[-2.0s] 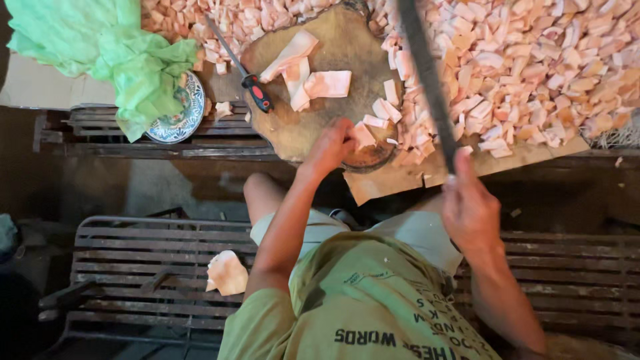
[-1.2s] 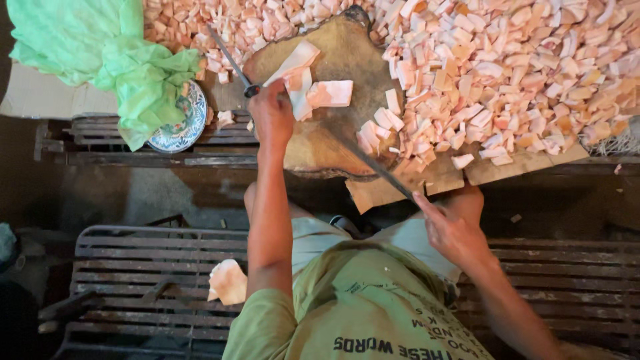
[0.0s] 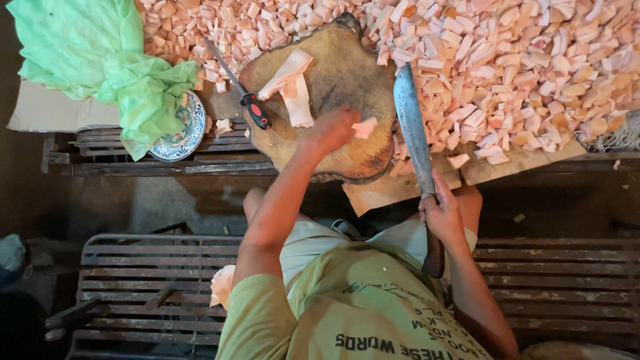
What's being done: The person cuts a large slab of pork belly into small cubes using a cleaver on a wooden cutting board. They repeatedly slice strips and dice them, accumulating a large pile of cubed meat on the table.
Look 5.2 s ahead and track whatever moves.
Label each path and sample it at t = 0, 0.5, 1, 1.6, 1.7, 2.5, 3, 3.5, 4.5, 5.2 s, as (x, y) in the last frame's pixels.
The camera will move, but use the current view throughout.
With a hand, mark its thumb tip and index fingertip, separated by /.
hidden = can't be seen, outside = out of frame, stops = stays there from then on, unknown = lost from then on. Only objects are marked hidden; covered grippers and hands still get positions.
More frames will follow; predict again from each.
large machete knife: (420, 160) (413, 158) (373, 152) (347, 162) (348, 161) (437, 147) (407, 131) (398, 139) (381, 145) (417, 123)
rectangular pork strip: (360, 128) (358, 125) (292, 152) (288, 170) (287, 171) (364, 127) (364, 141) (360, 147) (360, 149) (366, 142)
left hand: (352, 128)/(354, 120) (358, 119)/(358, 108) (283, 152)/(276, 145) (275, 178)/(267, 176) (273, 177)/(264, 173) (346, 134)/(342, 122) (348, 164)/(338, 134) (350, 166)/(343, 141) (356, 170)/(347, 143) (361, 162)/(351, 139)
right hand: (425, 199)/(434, 170) (420, 201)/(428, 170) (398, 195)/(397, 166) (402, 194)/(379, 169) (406, 194)/(381, 169) (444, 195)/(450, 165) (433, 188)/(435, 159) (423, 193)/(423, 158) (416, 196)/(408, 166) (435, 191)/(440, 160)

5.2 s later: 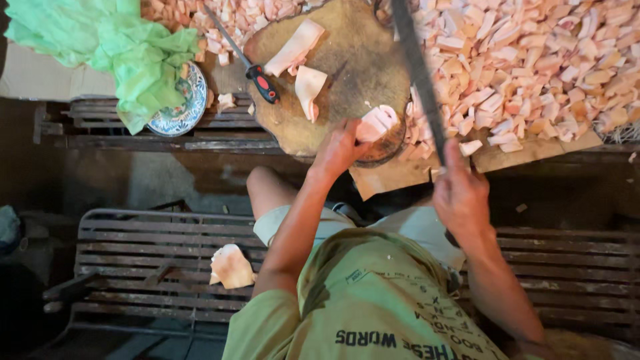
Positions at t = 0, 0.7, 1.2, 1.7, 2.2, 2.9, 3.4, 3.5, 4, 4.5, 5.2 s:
large machete knife: (430, 105) (412, 117) (400, 135) (430, 115) (417, 133) (416, 114) (399, 128) (419, 105) (413, 110) (407, 114) (447, 99)
tapered pork piece: (309, 90) (309, 90) (309, 83) (314, 91) (362, 123) (356, 126) (358, 126) (362, 124) (360, 122) (359, 123) (354, 125)
left hand: (367, 144)/(358, 120) (363, 149)/(347, 121) (328, 118)/(308, 93) (312, 92)/(314, 87) (345, 127)/(345, 122) (341, 129)/(339, 118) (343, 127)/(343, 119) (345, 128)/(344, 121) (347, 126)/(345, 115) (348, 121)/(346, 116) (343, 123)/(336, 119)
right hand: (444, 177)/(452, 145) (422, 188)/(431, 161) (424, 200)/(427, 166) (444, 167)/(446, 136) (432, 181)/(437, 150) (436, 178)/(440, 146) (423, 177)/(424, 144) (438, 176)/(445, 147) (434, 176)/(438, 149) (431, 176)/(431, 148) (439, 178)/(450, 153)

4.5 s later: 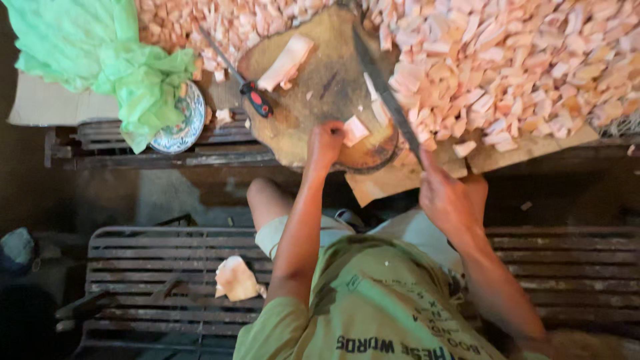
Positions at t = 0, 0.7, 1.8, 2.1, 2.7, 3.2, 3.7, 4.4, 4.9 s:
large machete knife: (400, 120) (438, 103) (439, 112) (423, 145) (418, 146) (455, 99) (402, 149) (398, 142) (388, 155)
long pork strip: (286, 62) (286, 62) (292, 64) (299, 62) (361, 136) (367, 133) (366, 135) (355, 136) (349, 137)
left hand: (344, 129)/(343, 125) (340, 132)/(333, 128) (298, 81)/(273, 62) (311, 68)/(287, 53) (349, 148)/(341, 129) (349, 153)/(341, 137) (356, 141)/(353, 131) (337, 136)/(331, 133) (305, 122)/(300, 117)
right hand: (428, 180)/(425, 152) (435, 181)/(443, 157) (448, 162)/(458, 132) (431, 184)/(439, 157) (427, 192)/(435, 161) (441, 183)/(455, 158) (415, 188)/(420, 157) (410, 195)/(416, 163) (403, 197)/(405, 168)

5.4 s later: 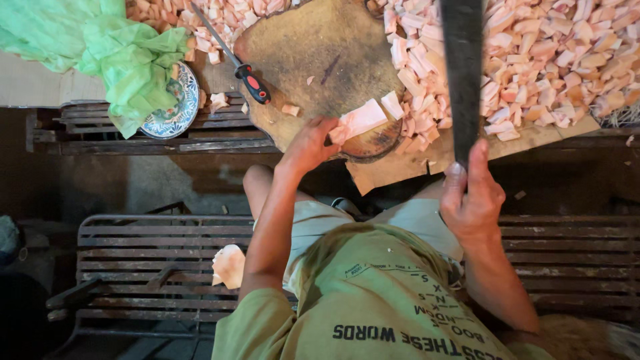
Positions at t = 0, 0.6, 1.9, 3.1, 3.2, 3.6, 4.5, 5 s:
large machete knife: (464, 95) (441, 90) (379, 127) (379, 135) (386, 124) (387, 145) (460, 123) (463, 55)
long pork strip: (358, 121) (356, 123) (354, 120) (346, 129) (355, 118) (355, 118) hidden hidden
left hand: (337, 148)/(337, 123) (337, 146)/(339, 131) (347, 138)/(350, 129) (342, 148)/(341, 132) (328, 136)/(331, 120) (298, 122)/(294, 108) (384, 148)/(388, 144) (410, 128)/(422, 99)
right hand: (450, 172)/(470, 148) (435, 168)/(448, 142) (410, 181)/(404, 151) (406, 187)/(405, 152) (414, 187)/(416, 154) (435, 181)/(428, 164) (452, 166)/(471, 137) (448, 99)/(464, 71)

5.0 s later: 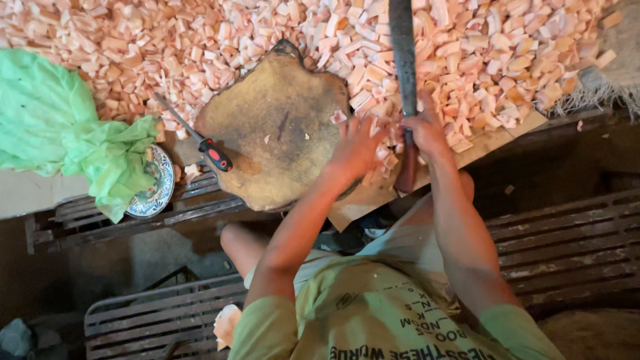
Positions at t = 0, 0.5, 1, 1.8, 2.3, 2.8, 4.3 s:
large machete knife: (406, 80) (397, 78) (359, 56) stops
long slab of pork skin: hidden hidden hidden (594, 0) outside outside (390, 54)
left hand: (377, 155)/(380, 127) (378, 124)/(378, 110) (424, 68)/(428, 45) outside outside outside (332, 156)/(291, 121)
right hand: (405, 121)/(413, 93) (393, 111)/(394, 94) (420, 83)/(421, 72) outside unknown

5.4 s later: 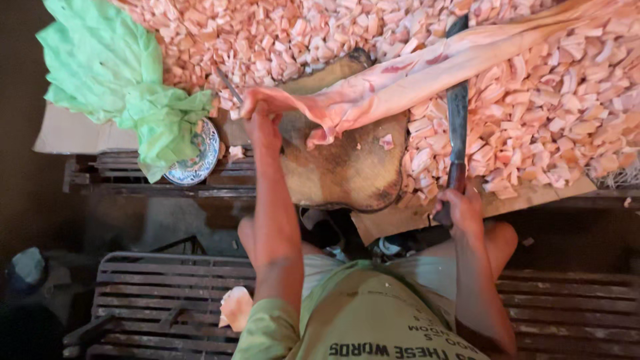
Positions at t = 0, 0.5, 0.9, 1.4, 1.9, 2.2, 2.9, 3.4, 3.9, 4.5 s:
large machete knife: (457, 125) (453, 160) (464, 179) (480, 168) (430, 165) (430, 193) (500, 202) (511, 158) (429, 154) (434, 99)
honing steel with red-black handle: (238, 98) (238, 98) (238, 98) (238, 98) (238, 98) (238, 98) (238, 98) (235, 130) (244, 129) (285, 143)
long slab of pork skin: (420, 72) (427, 75) (427, 75) (423, 91) (428, 87) (430, 60) (430, 88) (400, 103) stops
left hand: (270, 94)/(265, 85) (361, 135)/(350, 114) (362, 137)/(371, 125) (357, 154)/(344, 117) (350, 118)/(339, 108) (307, 61)/(302, 51) (310, 161)/(300, 157) (262, 148)/(250, 147) (260, 148)/(255, 152) (285, 204)/(291, 206)
right hand: (443, 190)/(445, 187) (452, 231)/(444, 221) (461, 254)/(466, 246) (460, 245)/(466, 245) (440, 240)/(446, 231) (468, 257)/(479, 246) (536, 277)/(541, 272) (482, 243)/(491, 239) (421, 230)/(427, 228) (418, 201)/(420, 193)

